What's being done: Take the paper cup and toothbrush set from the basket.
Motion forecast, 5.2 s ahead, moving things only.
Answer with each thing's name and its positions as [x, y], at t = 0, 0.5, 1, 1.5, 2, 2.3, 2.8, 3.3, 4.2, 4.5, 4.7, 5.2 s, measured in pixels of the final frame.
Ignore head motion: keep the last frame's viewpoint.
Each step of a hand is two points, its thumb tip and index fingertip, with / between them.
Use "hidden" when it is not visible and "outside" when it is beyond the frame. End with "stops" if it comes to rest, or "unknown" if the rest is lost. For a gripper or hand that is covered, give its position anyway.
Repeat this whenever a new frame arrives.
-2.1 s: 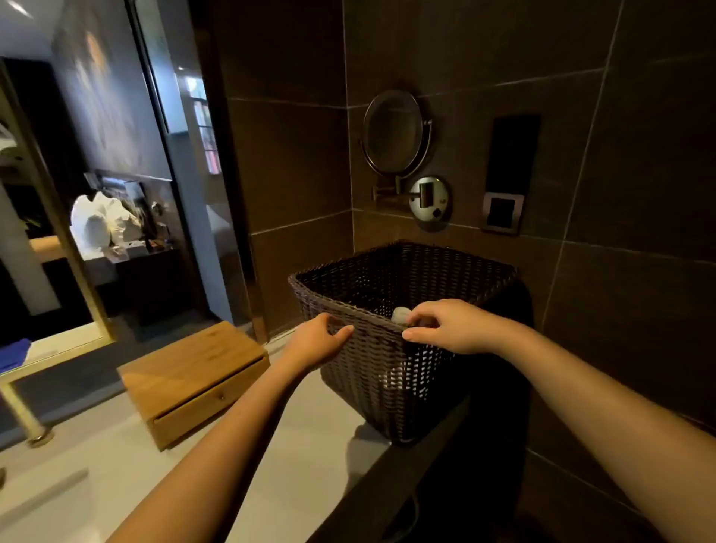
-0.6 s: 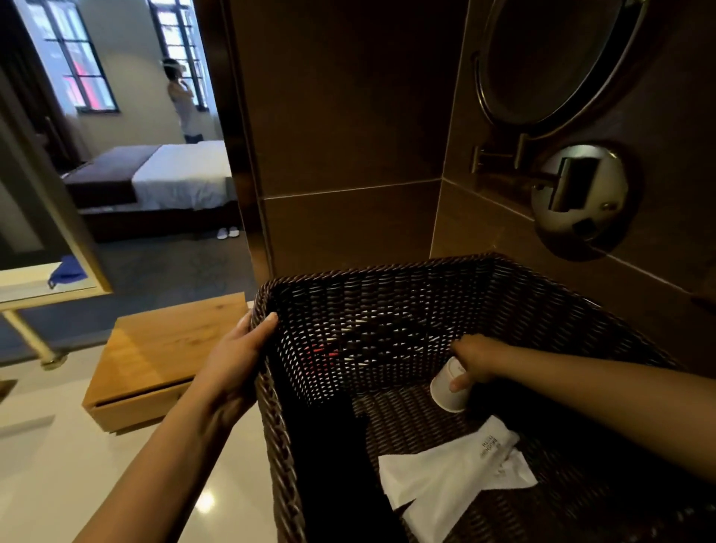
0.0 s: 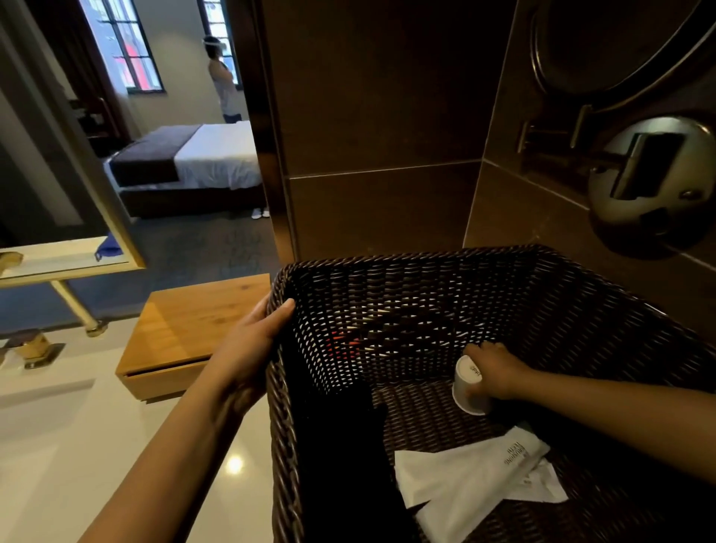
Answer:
white paper cup: [470, 386] [438, 398] [420, 363] [414, 311] [397, 309] [364, 279] [347, 265] [347, 261] [347, 263] [345, 258] [343, 260] [249, 249]
white toothbrush packet: [479, 484] [479, 484] [479, 484] [479, 484] [479, 484] [479, 484] [462, 501] [464, 499] [475, 403] [488, 331] [485, 296] [376, 239]
white toothbrush packet: [442, 470] [442, 470] [442, 470] [442, 470] [442, 470] [442, 470] [432, 473] [433, 469] [442, 366] [462, 278] [470, 241] [357, 159]
white toothbrush packet: hidden hidden hidden hidden hidden hidden hidden hidden hidden [500, 378] [484, 344] [384, 283]
left hand: [298, 303]/[303, 282] [299, 304]/[301, 283] [297, 303]/[292, 276] [426, 322]/[399, 246] [421, 318]/[408, 296] [388, 284]/[372, 261] [363, 257]/[362, 269] [368, 253]/[362, 268] [365, 255]/[368, 273] [365, 247]/[366, 263] [357, 245]/[366, 262] [255, 235]/[287, 241]
right hand: [459, 389]/[464, 354] [433, 405]/[434, 370] [421, 360]/[417, 332] [411, 295]/[413, 274] [431, 254]/[422, 287] [431, 371]/[437, 375] [462, 477]/[445, 435] [465, 481]/[459, 450] [456, 387]/[448, 380] [465, 307]/[455, 297] [465, 268]/[456, 261] [361, 190]/[360, 180]

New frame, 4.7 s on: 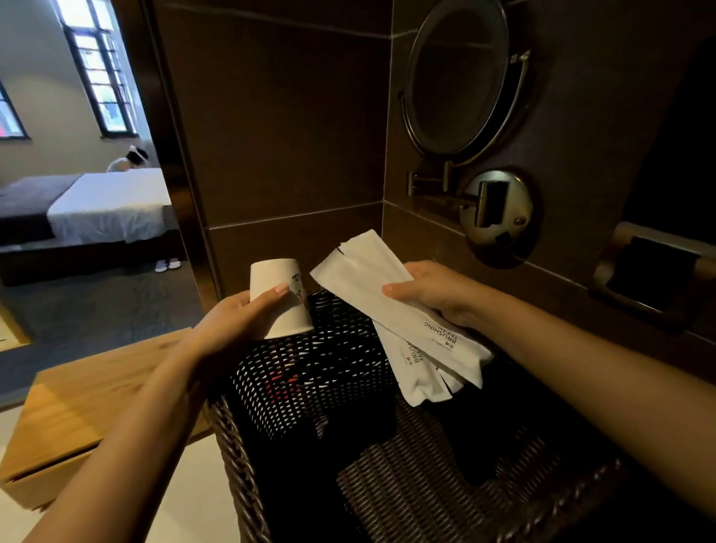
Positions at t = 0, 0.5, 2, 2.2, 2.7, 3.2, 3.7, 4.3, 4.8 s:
white paper cup: [280, 298] [195, 298] [117, 402] [166, 370] [257, 366] [275, 372] stops
white toothbrush packet: [401, 311] [298, 279] [123, 520] [146, 522] [168, 527] [200, 518] [191, 504] [176, 509] [117, 526]
white toothbrush packet: [383, 269] [273, 215] [109, 512] [135, 516] [156, 524] [188, 511] [179, 498] [166, 501] [106, 519]
white toothbrush packet: [407, 353] [318, 313] [135, 531] [146, 540] outside [184, 541] [175, 524] [167, 525] [125, 538]
left hand: [293, 283]/[299, 298] [204, 284]/[225, 287] [125, 393]/[130, 373] [171, 369]/[174, 345] [259, 378]/[268, 347] [278, 384]/[283, 354] [276, 383]/[283, 355] [247, 365]/[253, 350] [121, 459]/[126, 424]
right hand: [383, 292]/[375, 287] [289, 236]/[286, 228] [167, 470]/[181, 459] [175, 482]/[190, 482] [179, 499]/[206, 509] [219, 484]/[243, 489] [213, 476]/[216, 484] [199, 468]/[219, 478] [160, 478]/[177, 474]

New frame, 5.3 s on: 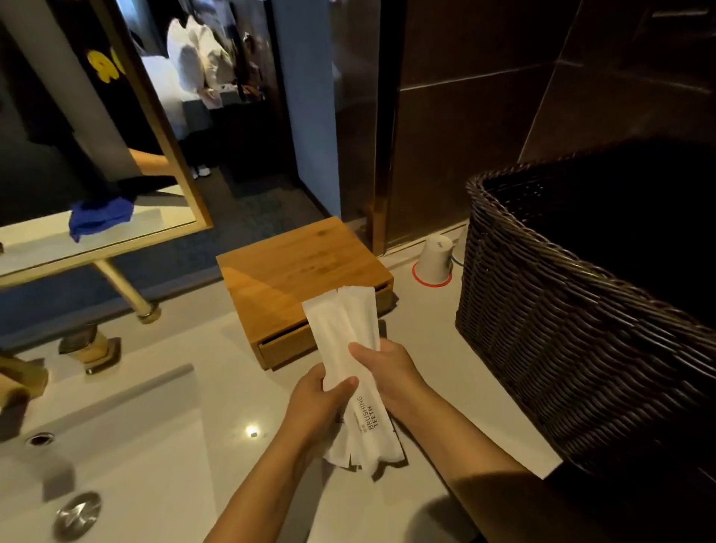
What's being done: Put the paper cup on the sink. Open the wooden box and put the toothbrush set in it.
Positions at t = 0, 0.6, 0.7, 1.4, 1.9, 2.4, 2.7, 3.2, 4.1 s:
white toothbrush packet: [356, 378] [269, 383] [261, 388] [244, 392] [231, 399] [257, 396] [294, 379] [337, 348] [339, 343]
white toothbrush packet: [348, 375] [258, 386] [250, 391] [232, 386] [223, 386] [252, 386] [273, 372] [248, 381] [191, 394]
white toothbrush packet: [342, 386] [253, 394] [245, 398] [230, 399] [222, 398] [247, 397] [269, 390] [238, 384] [192, 387]
wooden box drawer: [302, 339] [338, 323] [338, 322] [357, 356] [372, 386] [375, 385] [364, 392] stops
left hand: [357, 376]/[354, 363] [269, 386]/[270, 381] [260, 387]/[260, 382] [244, 388]/[246, 382] [235, 387]/[236, 383] [263, 387]/[266, 383] [289, 376]/[289, 362] [253, 380]/[254, 368] [204, 389]/[202, 378]
right hand: [347, 343]/[349, 344] [339, 323]/[333, 338] [338, 325]/[329, 340] [366, 380]/[361, 394] [391, 417]/[385, 430] [398, 403]/[408, 430] [307, 366]/[308, 371] [347, 337]/[342, 342] [337, 353]/[340, 351]

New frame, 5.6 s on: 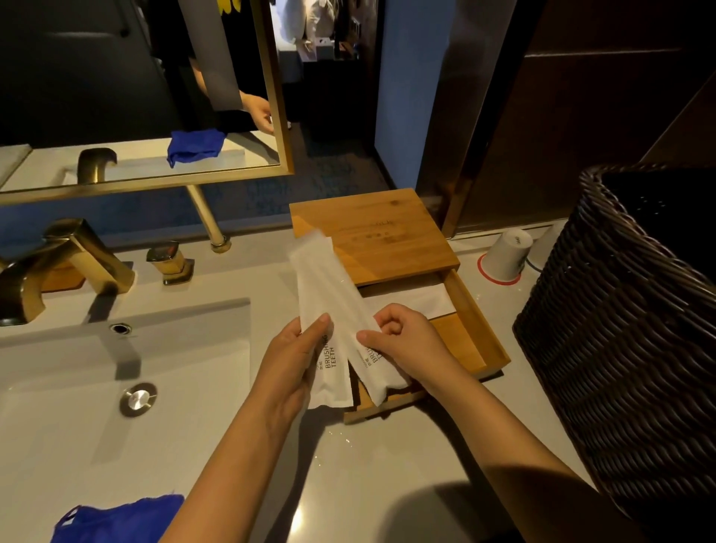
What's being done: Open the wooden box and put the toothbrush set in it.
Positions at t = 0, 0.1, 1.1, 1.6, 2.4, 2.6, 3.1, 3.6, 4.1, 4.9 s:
white toothbrush packet: [347, 319] [366, 309] [371, 296] [371, 305] [392, 329] [396, 328] [395, 343] [403, 340] stops
white toothbrush packet: [321, 319] [322, 320] [336, 331] [329, 325] [283, 328] [276, 327] [293, 334] [322, 327] [376, 325] [409, 367]
left hand: [333, 316]/[338, 311] [335, 323]/[339, 312] [358, 330]/[350, 315] [350, 349]/[344, 318] [281, 324]/[291, 315] [272, 324]/[283, 315] [292, 331]/[301, 322] [321, 330]/[331, 321] [358, 302]/[355, 300] [347, 271]/[341, 245]
right hand: [354, 332]/[368, 328] [362, 326]/[372, 323] [382, 310]/[378, 305] [362, 288]/[354, 262] [408, 305]/[403, 310] [420, 307]/[417, 314] [410, 324]/[406, 326] [393, 286]/[390, 267] [398, 307]/[390, 311] [424, 348]/[414, 347]

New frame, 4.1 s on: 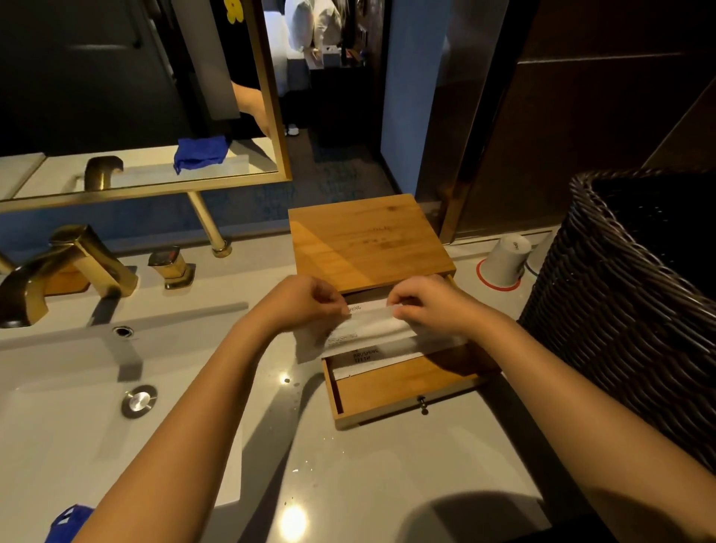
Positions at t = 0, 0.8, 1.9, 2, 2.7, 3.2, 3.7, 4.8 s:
white toothbrush packet: [369, 330] [403, 373] [404, 377] [404, 377] [404, 375] [404, 375] [404, 375] hidden
wooden box drawer: [405, 372] [405, 372] [405, 372] [405, 372] [405, 372] [403, 361] [390, 317] [380, 299]
left hand: [350, 307]/[348, 306] [342, 276]/[337, 250] [342, 276]/[337, 250] [342, 276]/[337, 251] [342, 276]/[337, 249] [340, 275]/[338, 248] [340, 275]/[337, 249] [321, 314]/[319, 270]
right hand: [390, 312]/[383, 316] [418, 354]/[408, 353] [421, 357]/[419, 362] [420, 357]/[417, 357] [434, 410]/[429, 424] [419, 398]/[416, 394] [391, 333]/[391, 331] [374, 313]/[383, 299]

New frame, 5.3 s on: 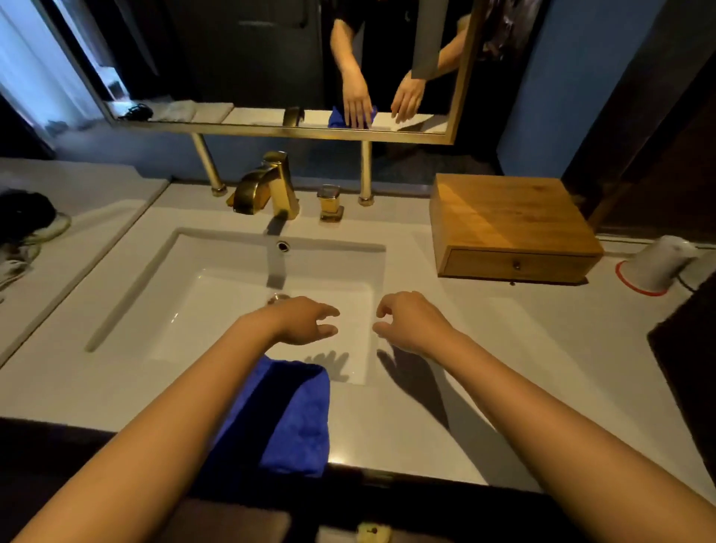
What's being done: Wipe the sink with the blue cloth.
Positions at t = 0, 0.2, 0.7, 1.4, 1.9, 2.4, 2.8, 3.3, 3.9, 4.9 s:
blue cloth: [274, 420] [274, 420] [294, 391] [456, 343] [449, 378] [394, 347] [492, 369] [467, 401] [448, 393] [385, 283]
left hand: [336, 329]/[338, 310] [282, 362]/[284, 336] [229, 414]/[216, 374] [343, 386]/[329, 348] [331, 380]/[315, 344] [332, 380]/[316, 343] [330, 379]/[313, 350] [362, 369]/[343, 344] [360, 373]/[342, 352] [360, 371]/[341, 351]
right hand: [375, 321]/[379, 312] [292, 411]/[299, 365] [315, 416]/[314, 415] [482, 369]/[476, 339] [427, 417]/[426, 376] [380, 373]/[373, 357] [457, 369]/[462, 344] [442, 391]/[439, 361] [438, 378]/[429, 351] [393, 282]/[380, 267]

